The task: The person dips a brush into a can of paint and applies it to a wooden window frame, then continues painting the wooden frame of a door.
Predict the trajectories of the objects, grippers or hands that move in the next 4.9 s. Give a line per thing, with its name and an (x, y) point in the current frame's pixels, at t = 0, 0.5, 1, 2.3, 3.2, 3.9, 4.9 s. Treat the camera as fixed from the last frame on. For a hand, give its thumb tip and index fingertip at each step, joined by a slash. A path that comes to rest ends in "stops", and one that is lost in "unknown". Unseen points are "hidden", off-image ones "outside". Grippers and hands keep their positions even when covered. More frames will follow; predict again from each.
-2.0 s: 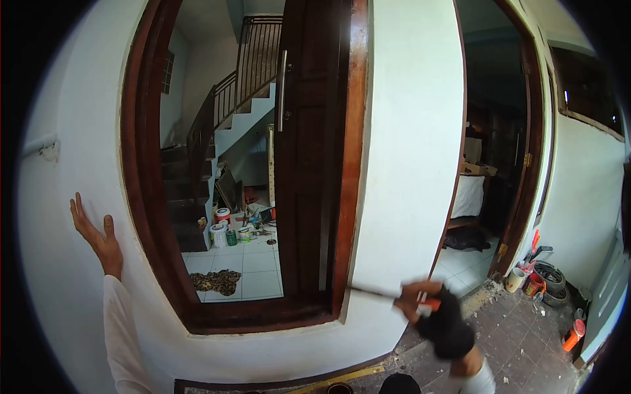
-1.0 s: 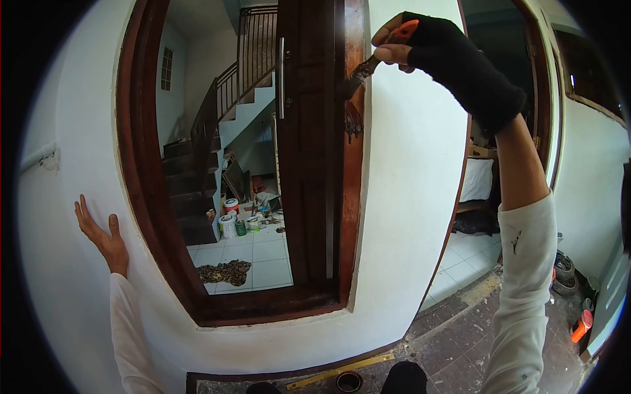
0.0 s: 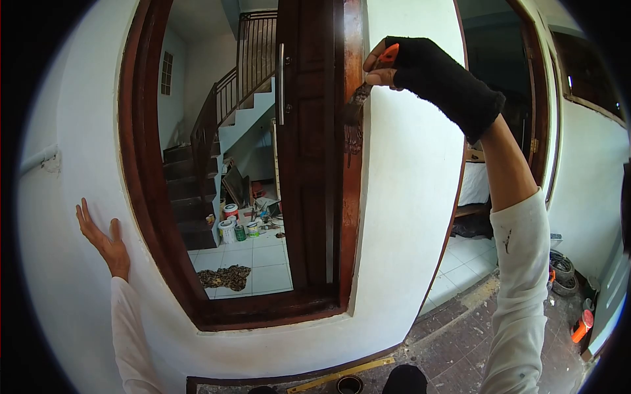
paintbrush with orange-tipped handle: (369, 85) (368, 37) outside (361, 14) (368, 95) (368, 169) (361, 235)
right hand: (369, 79)/(369, 71) (372, 29)/(375, 23) outside (366, 22)/(366, 13) (375, 116)/(378, 101) (372, 194)/(373, 176) (367, 240)/(365, 232)

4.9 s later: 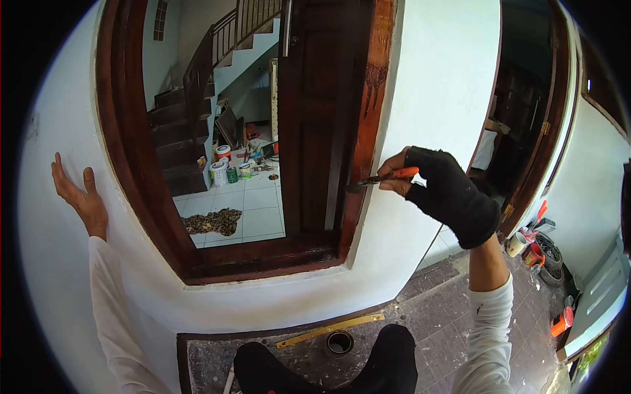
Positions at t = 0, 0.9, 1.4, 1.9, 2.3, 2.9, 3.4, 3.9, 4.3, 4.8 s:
paintbrush with orange-tipped handle: (380, 178) (395, 80) (400, 46) outside outside outside hidden hidden hidden hidden
right hand: (386, 184)/(385, 175) (401, 83)/(403, 69) (409, 50)/(407, 37) outside outside unknown

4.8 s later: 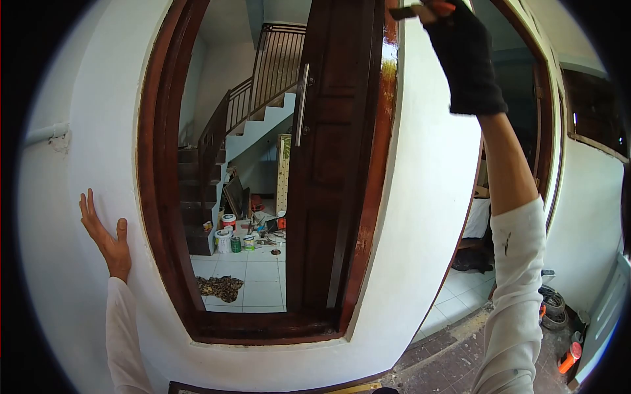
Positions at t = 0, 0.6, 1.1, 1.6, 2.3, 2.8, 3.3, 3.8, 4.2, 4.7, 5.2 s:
paintbrush with orange-tipped handle: (420, 10) (373, 15) (351, 191) (359, 266) (365, 133) (371, 8) (311, 297) (318, 288) (323, 302) (305, 302) (309, 297)
left hand: (122, 214)/(90, 190) (122, 212)/(89, 192) (123, 209)/(90, 192) (120, 209)/(93, 193) (119, 211)/(92, 196) (119, 211)/(100, 193) (123, 212)/(92, 194) (126, 221)/(110, 199) unknown
right hand: (421, 6)/(428, 4) (364, 23)/(378, 14) (344, 195)/(354, 195) (363, 266)/(372, 263) (352, 132)/(369, 124) (375, 9)/(375, 5) (307, 295)/(313, 290) (315, 285)/(322, 278) (314, 300)/(322, 296) (302, 301)/(307, 298) (306, 296)/(311, 293)

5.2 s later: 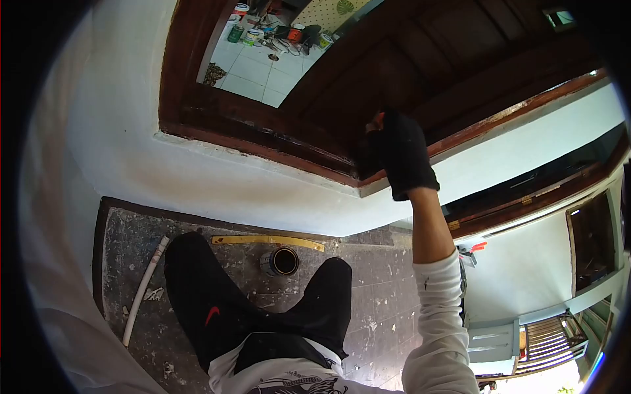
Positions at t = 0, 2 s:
paintbrush with orange-tipped handle: (374, 128) (254, 89)
right hand: (372, 124)/(379, 125) (250, 73)/(263, 75)

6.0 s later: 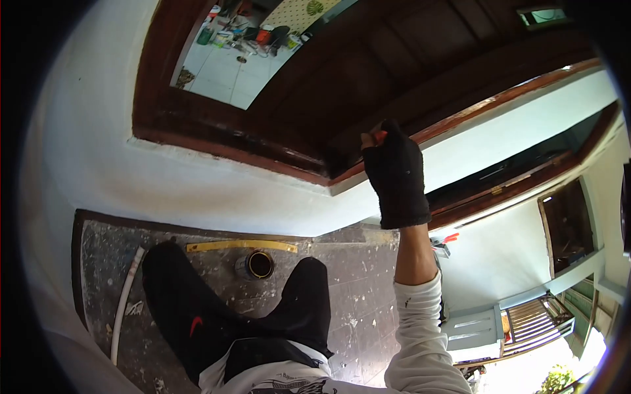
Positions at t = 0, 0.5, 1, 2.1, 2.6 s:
paintbrush with orange-tipped handle: (367, 144) (540, 75) (471, 146) hidden (458, 246)
right hand: (373, 130)/(384, 133) (540, 71)/(546, 69) (472, 158)/(476, 146) unknown

